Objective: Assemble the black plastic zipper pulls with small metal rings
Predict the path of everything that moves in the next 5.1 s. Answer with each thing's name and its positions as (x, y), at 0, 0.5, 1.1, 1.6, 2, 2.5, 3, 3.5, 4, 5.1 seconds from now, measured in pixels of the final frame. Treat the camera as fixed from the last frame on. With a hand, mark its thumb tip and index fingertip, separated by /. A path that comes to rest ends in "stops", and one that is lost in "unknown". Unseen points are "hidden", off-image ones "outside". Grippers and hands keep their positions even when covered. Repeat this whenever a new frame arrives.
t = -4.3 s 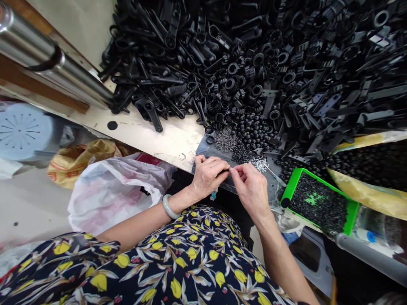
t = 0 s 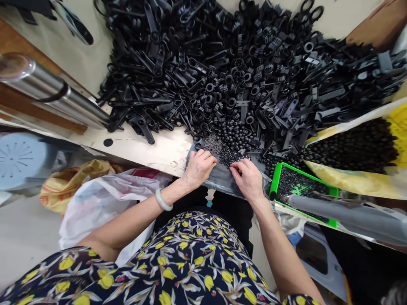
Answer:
left hand: (215, 163)/(215, 164) (216, 166)/(213, 166) (214, 170)/(215, 166) (214, 171)/(216, 162) (218, 169)/(220, 159) (218, 165)/(217, 154) (215, 162)/(214, 153) (186, 103)/(187, 96) (188, 126)/(188, 120) (213, 110)/(223, 93)
right hand: (232, 166)/(231, 168) (222, 169)/(221, 170) (217, 171)/(215, 172) (217, 172)/(216, 174) (219, 172)/(217, 172) (220, 170)/(215, 165) (214, 167)/(210, 163) (218, 164)/(216, 162) (217, 167)/(214, 164) (220, 168)/(218, 165)

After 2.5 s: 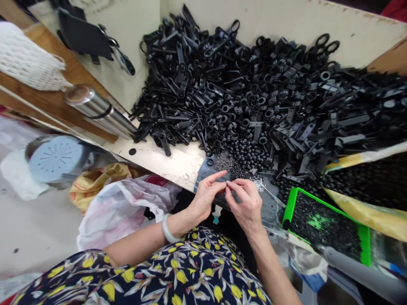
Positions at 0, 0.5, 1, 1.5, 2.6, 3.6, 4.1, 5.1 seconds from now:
black plastic ring insert: hidden hidden hidden hidden hidden (216, 131) (227, 188) (227, 189)
left hand: (229, 185)/(228, 172) (226, 182)/(225, 172) (203, 123)/(205, 117) (204, 144)/(204, 138) (228, 130)/(239, 116) (216, 134)/(210, 133) (233, 200)/(232, 180) (229, 204)/(230, 189)
right hand: (231, 190)/(226, 184) (225, 186)/(222, 182) (229, 184)/(227, 181) (227, 186)/(225, 183) (231, 187)/(229, 184) (232, 196)/(230, 194) (242, 200)/(240, 199) (231, 202)/(229, 197)

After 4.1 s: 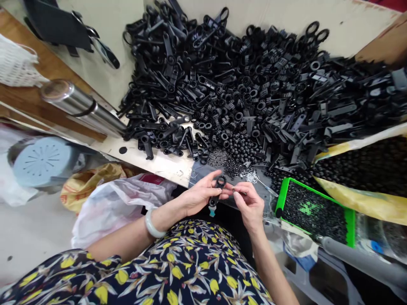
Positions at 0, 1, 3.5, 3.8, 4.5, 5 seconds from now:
black plastic zipper pull: (215, 196) (217, 190) hidden (218, 188) (216, 187) (214, 193)
left hand: (226, 192)/(225, 173) (222, 196)/(224, 182) unknown
right hand: (235, 192)/(233, 191) (225, 194)/(222, 190) (222, 193)/(221, 191) (222, 193)/(220, 191) (223, 197)/(217, 195) (261, 168)/(258, 161)

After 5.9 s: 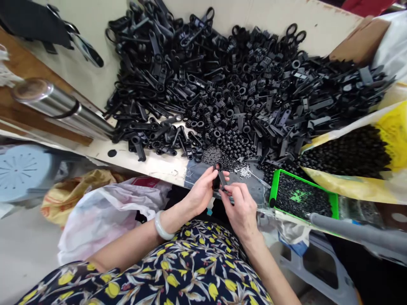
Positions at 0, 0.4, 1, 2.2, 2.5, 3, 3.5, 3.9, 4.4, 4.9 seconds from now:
black plastic ring insert: (218, 167) (219, 170) (217, 170) (222, 172) (223, 175) (224, 175) (208, 179) hidden hidden hidden
left hand: (220, 170)/(223, 170) (225, 179)/(225, 175) (224, 176)/(222, 173) (225, 184)/(226, 182) (222, 190)/(226, 181) (219, 189)/(225, 178) (215, 188)/(223, 182) (213, 165)/(216, 163) (232, 157)/(231, 157) (229, 179)/(232, 176)
right hand: (225, 191)/(223, 190) (223, 194)/(218, 192) (217, 197)/(220, 186) (225, 183)/(226, 173) (218, 182)/(216, 176) (218, 182)/(217, 176) (224, 188)/(218, 187) (226, 185)/(228, 184) (247, 187)/(243, 184) (242, 177)/(242, 180)

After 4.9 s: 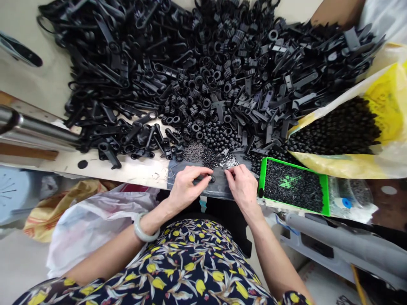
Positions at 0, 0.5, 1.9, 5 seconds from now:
left hand: (210, 175)/(214, 172) (212, 181)/(214, 182) (215, 181)/(215, 181) (134, 215)/(139, 210)
right hand: (227, 170)/(229, 173) (231, 173)/(228, 174) (244, 219)/(242, 216) unknown

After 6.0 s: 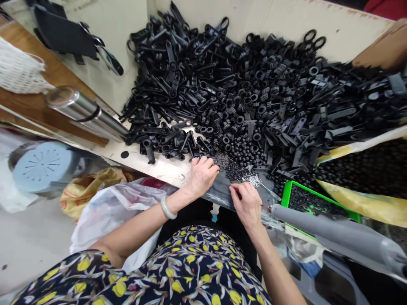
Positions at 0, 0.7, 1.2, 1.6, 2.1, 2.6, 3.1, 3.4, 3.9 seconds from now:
left hand: (219, 171)/(217, 171) (221, 176)/(221, 178) (229, 189)/(228, 193) (226, 190)/(225, 194) (226, 190)/(224, 193) (226, 188)/(225, 190) (230, 190)/(228, 192) (230, 190)/(229, 195) (202, 149)/(208, 144)
right hand: (233, 187)/(231, 188) (234, 187)/(231, 187) (232, 189)/(229, 188) (230, 190)/(227, 189) (228, 191)/(223, 189) (228, 192)/(225, 187) stops

